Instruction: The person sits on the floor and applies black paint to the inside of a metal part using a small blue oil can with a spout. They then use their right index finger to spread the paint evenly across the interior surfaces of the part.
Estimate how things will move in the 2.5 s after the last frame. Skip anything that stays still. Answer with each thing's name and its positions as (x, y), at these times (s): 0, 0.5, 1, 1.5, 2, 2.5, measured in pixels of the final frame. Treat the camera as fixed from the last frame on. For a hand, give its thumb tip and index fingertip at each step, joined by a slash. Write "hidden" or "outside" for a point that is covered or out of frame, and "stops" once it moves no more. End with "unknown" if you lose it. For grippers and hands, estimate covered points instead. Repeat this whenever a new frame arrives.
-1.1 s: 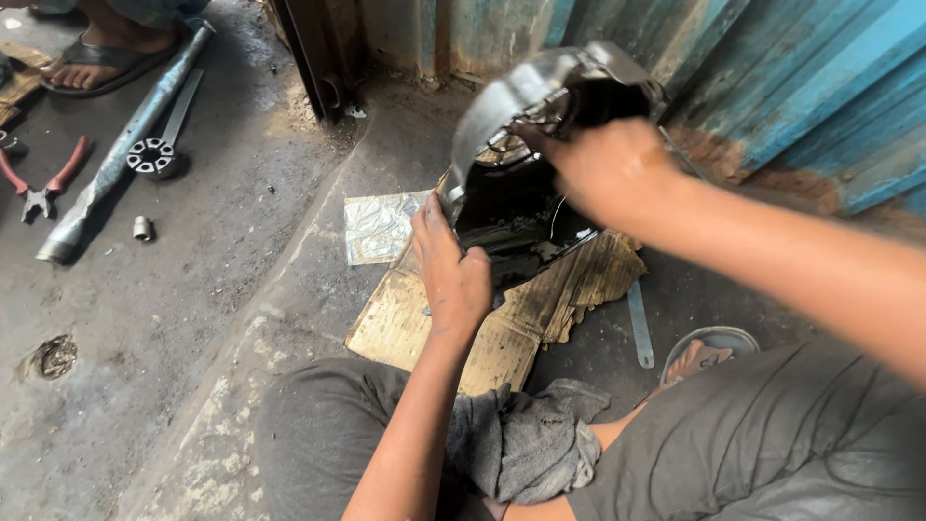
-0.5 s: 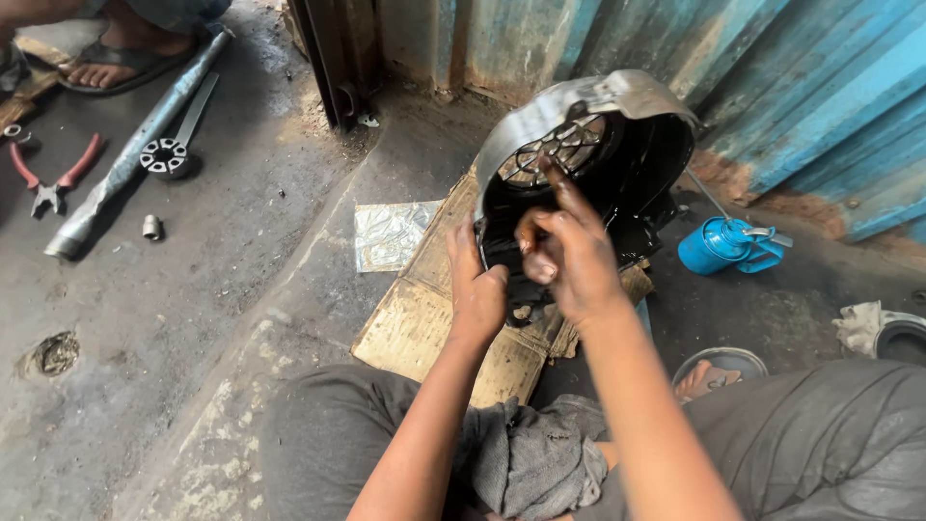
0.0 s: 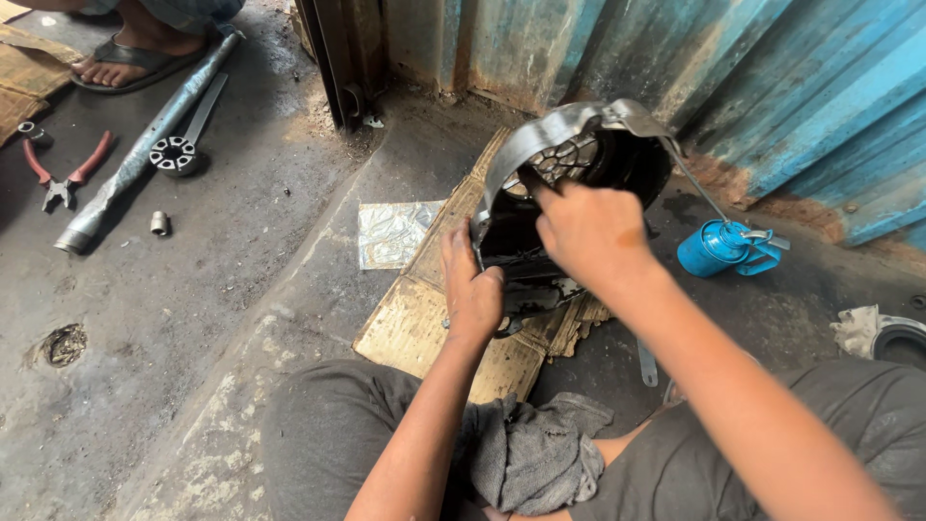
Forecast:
metal engine cover with round vent grille: (569, 205) (558, 203) (544, 201) (552, 201) (509, 217) (504, 223)
left hand: (493, 272)/(467, 219) (483, 271)/(456, 220) (480, 275)/(454, 225) (489, 276)/(459, 224) (452, 274)/(421, 233) (450, 274)/(414, 233)
right hand: (550, 212)/(551, 198) (562, 247)/(552, 213) (529, 294)/(561, 244) (522, 317)/(543, 254) (506, 295)/(505, 233) (529, 241)/(519, 203)

